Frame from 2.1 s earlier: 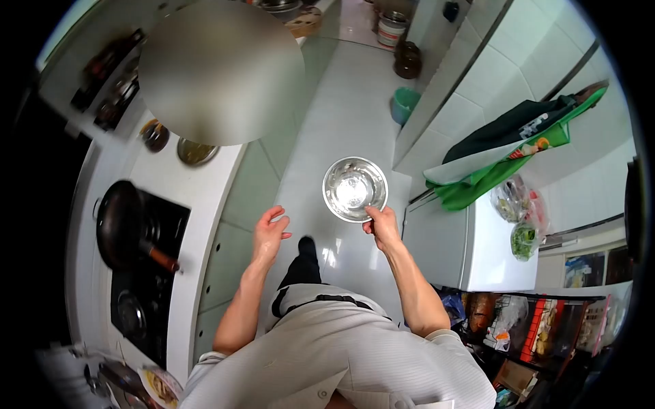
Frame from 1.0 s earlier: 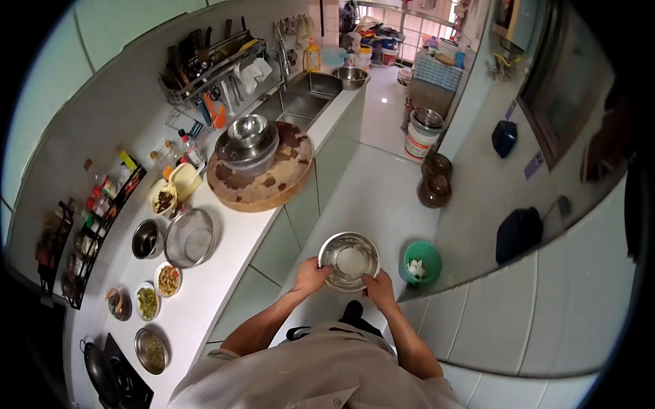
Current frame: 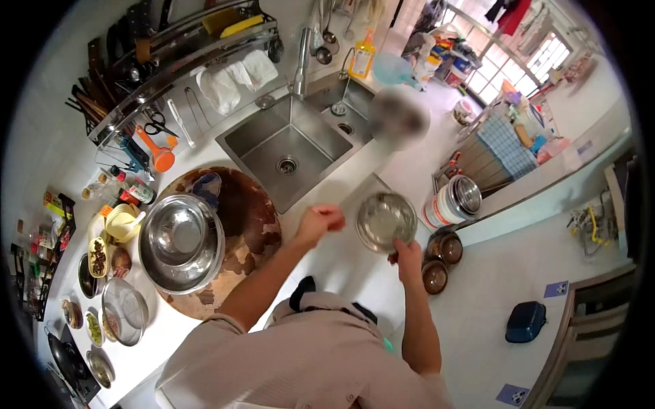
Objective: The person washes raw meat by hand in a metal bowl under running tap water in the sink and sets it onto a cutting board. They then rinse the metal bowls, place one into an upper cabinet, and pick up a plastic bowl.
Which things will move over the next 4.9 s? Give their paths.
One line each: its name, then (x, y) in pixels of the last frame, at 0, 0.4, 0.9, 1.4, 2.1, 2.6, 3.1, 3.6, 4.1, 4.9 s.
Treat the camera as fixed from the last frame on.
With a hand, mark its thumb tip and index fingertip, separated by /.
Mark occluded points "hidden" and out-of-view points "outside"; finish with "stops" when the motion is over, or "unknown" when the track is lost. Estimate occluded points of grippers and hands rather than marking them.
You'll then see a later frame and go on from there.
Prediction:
small stainless steel bowl: (386, 222) (321, 157) (297, 148) (297, 143) (291, 139) (294, 137) (287, 143) (303, 140) (297, 139) (296, 139)
dark steel wool scrubber: (275, 48) (275, 48) (275, 48) (275, 48) (275, 48) (275, 48) (275, 48) (275, 48) (276, 34) (295, 142)
steel faucet lever handle: hidden hidden (299, 79) (292, 83) (288, 81) (286, 80) (286, 80) (290, 75) hidden hidden
left hand: (339, 214)/(341, 215) (305, 160)/(308, 161) (299, 158)/(294, 158) (301, 155)/(294, 152) (283, 148)/(290, 144) (284, 146)/(292, 146) (280, 152)/(284, 151) (303, 151)/(304, 151) (299, 151)/(300, 151) (284, 142)/(288, 146)
right hand: (396, 239)/(393, 242) (343, 159)/(343, 163) (308, 97)/(309, 95) (289, 94)/(284, 91) (301, 140)/(292, 138) (289, 139)/(282, 136) (298, 140)/(295, 137) (285, 69)/(287, 56) (279, 41)/(279, 45) (296, 141)/(290, 134)

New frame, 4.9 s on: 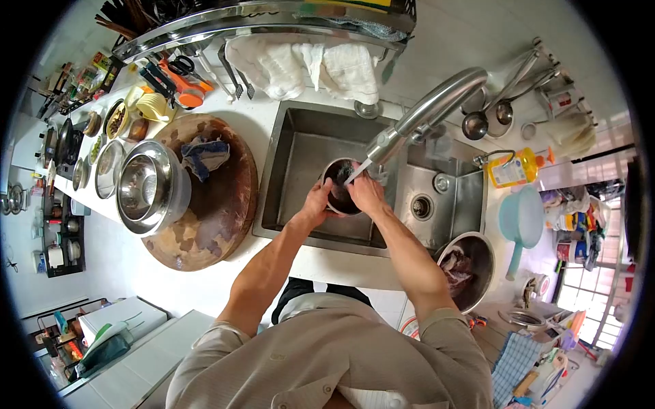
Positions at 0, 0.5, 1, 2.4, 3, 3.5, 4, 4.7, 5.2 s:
small stainless steel bowl: (344, 185) (347, 183) (340, 187) (345, 175) (353, 183) (353, 186) (341, 169) (346, 176) (346, 176)
dark steel wool scrubber: (343, 184) (339, 180) (335, 193) (315, 185) (341, 170) (336, 182) (332, 190) (328, 179) (331, 186)
left hand: (327, 177)/(333, 181) (324, 175)/(336, 180) (332, 204)/(338, 187) (329, 194)/(337, 181) (329, 172)/(347, 177) (343, 195)/(342, 187) (327, 176)/(329, 172) (315, 167)/(340, 170) (324, 172)/(339, 172)
right hand: (342, 185)/(348, 172) (333, 188)/(333, 179) (348, 195)/(339, 181) (324, 187)/(321, 175) (345, 174)/(343, 164) (347, 176)/(337, 164) (341, 186)/(345, 175) (329, 181)/(332, 168) (335, 187)/(336, 179)

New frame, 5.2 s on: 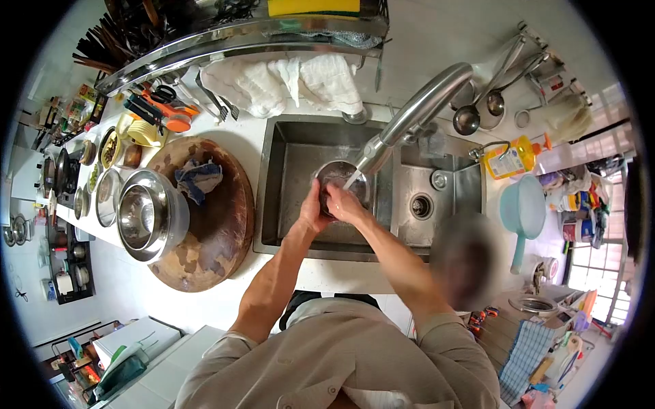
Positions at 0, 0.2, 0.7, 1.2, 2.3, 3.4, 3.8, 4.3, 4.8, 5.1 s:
small stainless steel bowl: (341, 184) (331, 181) (329, 181) (333, 186) (343, 200) (337, 179) (335, 176) (340, 190) (329, 196) (319, 196)
dark steel wool scrubber: (326, 195) (335, 200) (357, 211) (358, 207) (327, 193) (365, 198) (368, 194) (371, 188) (356, 206) (351, 215)
left hand: (318, 183)/(333, 181) (317, 187)/(321, 180) (316, 186)/(319, 181) (309, 182)/(317, 181) (333, 215)/(340, 197) (327, 191)/(326, 182) (319, 182)/(323, 176) (311, 181)/(327, 180) (308, 183)/(323, 186) (302, 199)/(304, 179)
right hand: (330, 196)/(331, 188) (352, 195)/(352, 184) (354, 190)/(359, 180) (362, 199)/(364, 190) (333, 185)/(329, 171) (362, 168)/(364, 165) (354, 173)/(357, 168) (365, 186)/(366, 176) (360, 207)/(356, 191) (356, 214)/(350, 199)

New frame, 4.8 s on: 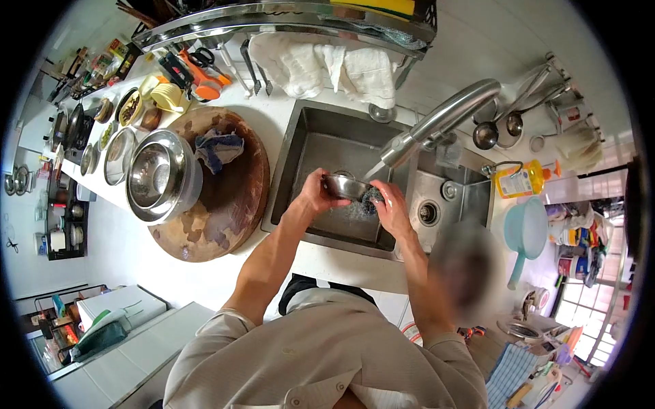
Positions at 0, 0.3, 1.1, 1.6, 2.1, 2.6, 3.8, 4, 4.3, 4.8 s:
small stainless steel bowl: (345, 186) (337, 182) (324, 167) (325, 165) (228, 139) (154, 169) (154, 175) stops
dark steel wool scrubber: (372, 198) (366, 207) (421, 152) (431, 63) (423, 64) stops
large stainless steel bowl: (465, 272) (465, 272) (465, 272) (465, 272) (465, 272) (465, 272) (461, 276) (456, 273) (418, 254) (340, 205)
raw red meat: (456, 278) (456, 278) (456, 278) (456, 278) (456, 278) hidden (455, 281) (451, 276) (422, 255) (346, 205)
steel faucet lever handle: hidden hidden hidden hidden hidden (427, 131) (431, 135) (431, 135) (431, 135) (400, 125)
left hand: (327, 170)/(340, 176) (320, 184)/(324, 165) (299, 181)/(304, 158) (297, 193)/(310, 167) (192, 178)/(177, 158) (129, 199)/(117, 189) (384, 253)/(383, 237) (410, 280)/(401, 261) (396, 264)/(389, 251) (308, 231)/(307, 217)
right hand: (376, 200)/(375, 183) (370, 206)/(367, 190) (415, 153)/(424, 143) (437, 43)/(436, 33) (435, 59)/(440, 47) (432, 120)/(428, 114) (473, 299)/(469, 300) (465, 300)/(462, 301) (445, 275)/(442, 272) (386, 143)/(389, 127)

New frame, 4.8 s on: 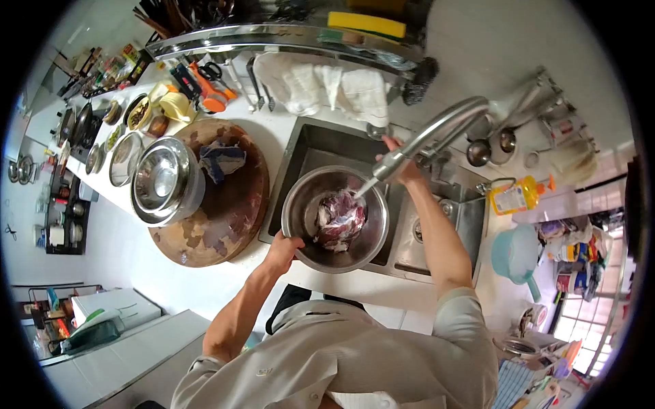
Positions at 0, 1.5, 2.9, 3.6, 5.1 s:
large stainless steel bowl: (336, 219) (288, 228) (345, 207) stops
raw red meat: (341, 219) (296, 225) (340, 210) stops
left hand: (303, 242)/(303, 230) (258, 254)/(258, 241) (315, 206)/(309, 196) (336, 200)/(339, 196) (340, 201)/(340, 196)
right hand: (381, 160)/(385, 145) (328, 223)/(334, 210) (357, 219)/(361, 210) (348, 215)/(347, 205) (348, 196)/(348, 200)

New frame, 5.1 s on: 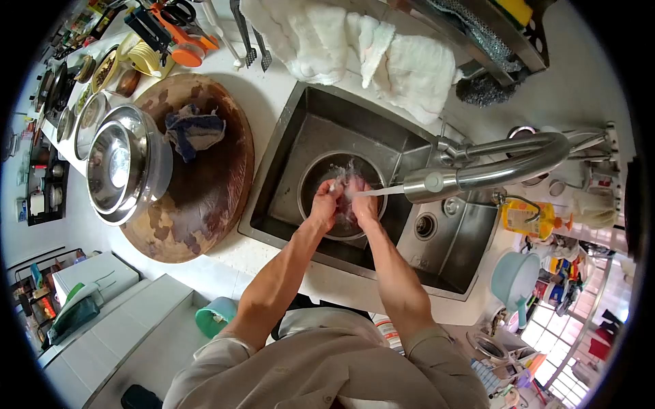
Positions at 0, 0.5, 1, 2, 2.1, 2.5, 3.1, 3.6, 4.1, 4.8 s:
left hand: (341, 189)/(342, 183) (343, 191)/(345, 184) (342, 177)/(345, 182) (338, 176)/(342, 187) (334, 173)/(339, 185) (346, 187)/(350, 184) (344, 186)/(345, 177) (341, 181)/(347, 186) (342, 178)/(350, 183) (350, 187)/(354, 186)
right hand: (350, 182)/(349, 185) (352, 180)/(356, 179) (349, 183)/(352, 183) (352, 180)/(348, 183) (348, 184)/(345, 182) (362, 173)/(359, 172) (351, 183)/(356, 176) (362, 189)/(359, 183) (354, 187)/(355, 178) (355, 180)/(357, 173)

